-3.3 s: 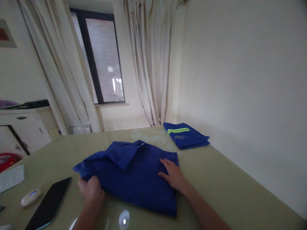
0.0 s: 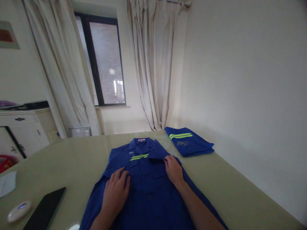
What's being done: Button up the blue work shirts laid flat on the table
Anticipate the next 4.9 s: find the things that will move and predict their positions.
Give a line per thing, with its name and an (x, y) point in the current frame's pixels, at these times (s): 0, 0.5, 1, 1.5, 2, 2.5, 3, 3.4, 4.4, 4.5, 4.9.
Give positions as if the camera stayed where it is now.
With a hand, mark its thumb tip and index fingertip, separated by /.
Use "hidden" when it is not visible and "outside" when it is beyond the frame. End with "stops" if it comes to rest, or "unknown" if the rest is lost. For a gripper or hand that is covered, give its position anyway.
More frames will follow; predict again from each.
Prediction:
blue work shirt with reflective stripes and two chest logos: (145, 182) (144, 181) (141, 176) (139, 171) (137, 169) (137, 170) (136, 171) (137, 171) (138, 176) stops
left hand: (129, 179)/(130, 175) (99, 169)/(90, 162) (131, 176)/(130, 164) (137, 184)/(138, 174) (132, 177)/(133, 177) (143, 185)/(139, 197) (147, 182)/(146, 191) (146, 182)/(146, 188) (145, 191)/(143, 202) (142, 183)/(140, 193) (139, 188)/(135, 177)
right hand: (165, 160)/(163, 161) (185, 149)/(186, 146) (145, 199)/(147, 181) (144, 185)/(144, 171) (139, 220)/(139, 209) (146, 193)/(144, 195) (146, 191)/(147, 196) (147, 190)/(147, 193) (146, 194)/(140, 186) (146, 195)/(140, 190) (145, 191)/(144, 192)

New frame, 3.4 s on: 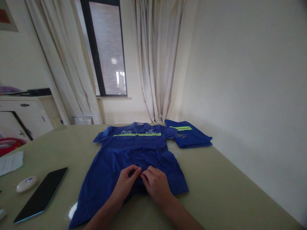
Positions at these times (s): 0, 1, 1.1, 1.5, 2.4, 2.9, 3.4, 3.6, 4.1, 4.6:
blue work shirt with reflective stripes and two chest logos: (134, 158) (135, 162) (135, 162) (136, 163) (135, 166) (138, 167) stops
left hand: (142, 167)/(142, 173) (140, 175)/(138, 185) (138, 168)/(137, 177) (136, 173)/(133, 163) (131, 172)/(133, 165) (136, 168)/(138, 166) (135, 163)/(137, 164) stops
right hand: (142, 175)/(143, 177) (142, 178)/(136, 171) (141, 179)/(137, 175) (141, 175)/(140, 177) (140, 177)/(138, 169) (141, 173)/(140, 166) (138, 166)/(139, 169) stops

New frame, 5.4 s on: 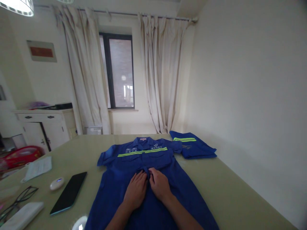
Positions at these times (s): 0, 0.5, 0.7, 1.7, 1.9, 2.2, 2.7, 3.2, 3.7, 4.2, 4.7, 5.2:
blue work shirt with reflective stripes and two chest logos: (147, 179) (145, 187) (145, 185) (149, 187) (149, 193) (148, 195) (149, 191) (149, 193) (148, 194) (153, 196) (150, 201) (119, 153)
left hand: (145, 181)/(150, 175) (142, 186)/(145, 192) (141, 170)/(144, 176) (148, 182)/(151, 172) (150, 193)/(151, 179) (144, 183)/(148, 178) (146, 167)/(146, 168) (146, 163)/(149, 164) (154, 173)/(154, 168) (157, 194)/(165, 195) (151, 219)/(164, 216) (101, 133)/(102, 125)
right hand: (152, 175)/(148, 171) (148, 177)/(145, 178) (149, 177)/(146, 177) (152, 174)/(147, 167) (150, 170)/(148, 167) (148, 167)/(146, 169) (150, 169)/(148, 170) (152, 164)/(150, 165) (170, 160)/(165, 159) (183, 174)/(176, 165) (193, 165)/(189, 165) (189, 172)/(187, 174)

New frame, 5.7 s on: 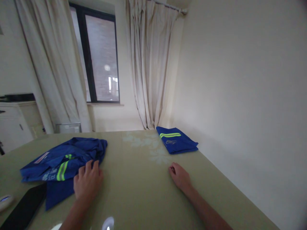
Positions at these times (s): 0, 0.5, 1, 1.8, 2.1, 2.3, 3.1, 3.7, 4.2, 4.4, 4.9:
dark blue work shirt with reflective stripes and one chest logo: (176, 141) (176, 141) (151, 167) (138, 171) (143, 175) (132, 167) (138, 175) (139, 189) (138, 206) (140, 181) (139, 186)
left hand: (99, 172)/(97, 163) (110, 168)/(112, 160) (144, 194)/(144, 171) (108, 166)/(98, 156) (122, 167)/(120, 162) unknown
right hand: (171, 168)/(171, 171) (167, 154)/(167, 151) (150, 165)/(140, 177) (154, 177)/(155, 164) (156, 176)/(158, 163) (161, 176)/(162, 162) (176, 158)/(174, 159) (176, 160)/(176, 158) (180, 207)/(175, 208) (164, 170)/(161, 174) (177, 181)/(177, 178)

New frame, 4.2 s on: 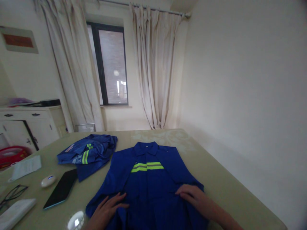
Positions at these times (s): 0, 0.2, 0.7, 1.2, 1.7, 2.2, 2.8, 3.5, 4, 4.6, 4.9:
dark blue work shirt with reflective stripes and one chest logo: (146, 188) (148, 171) (147, 172) (149, 176) (149, 172) (149, 169) (148, 166) (152, 162) (151, 167) (145, 159) (145, 159)
left hand: (118, 220)/(127, 205) (125, 179)/(131, 171) (111, 191)/(113, 184) unknown
right hand: (182, 193)/(178, 194) (169, 163)/(167, 167) (180, 172)/(180, 170) (195, 173)/(190, 175) (162, 162)/(164, 157) (169, 153)/(169, 149) (161, 181)/(159, 169) (183, 184)/(181, 180) (182, 209)/(182, 203) (150, 176)/(146, 167) (153, 174)/(154, 177)

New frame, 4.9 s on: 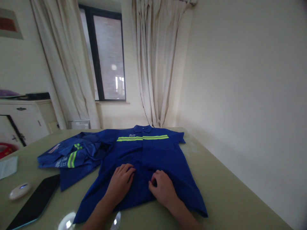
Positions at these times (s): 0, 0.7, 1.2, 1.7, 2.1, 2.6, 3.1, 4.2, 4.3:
left hand: (133, 174)/(137, 171) (143, 183)/(149, 184) (143, 181)/(148, 181) (140, 181)/(145, 178) (143, 183)/(146, 181) (146, 187)/(146, 185) (144, 183)/(148, 183) (142, 187)/(149, 177) (141, 188)/(150, 177)
right hand: (151, 181)/(152, 184) (149, 178)/(152, 184) (150, 175)/(153, 179) (147, 182)/(146, 178) (148, 182)/(149, 181) (149, 182)/(149, 182) (149, 176)/(149, 179) (149, 172)/(150, 176) (147, 173)/(149, 176)

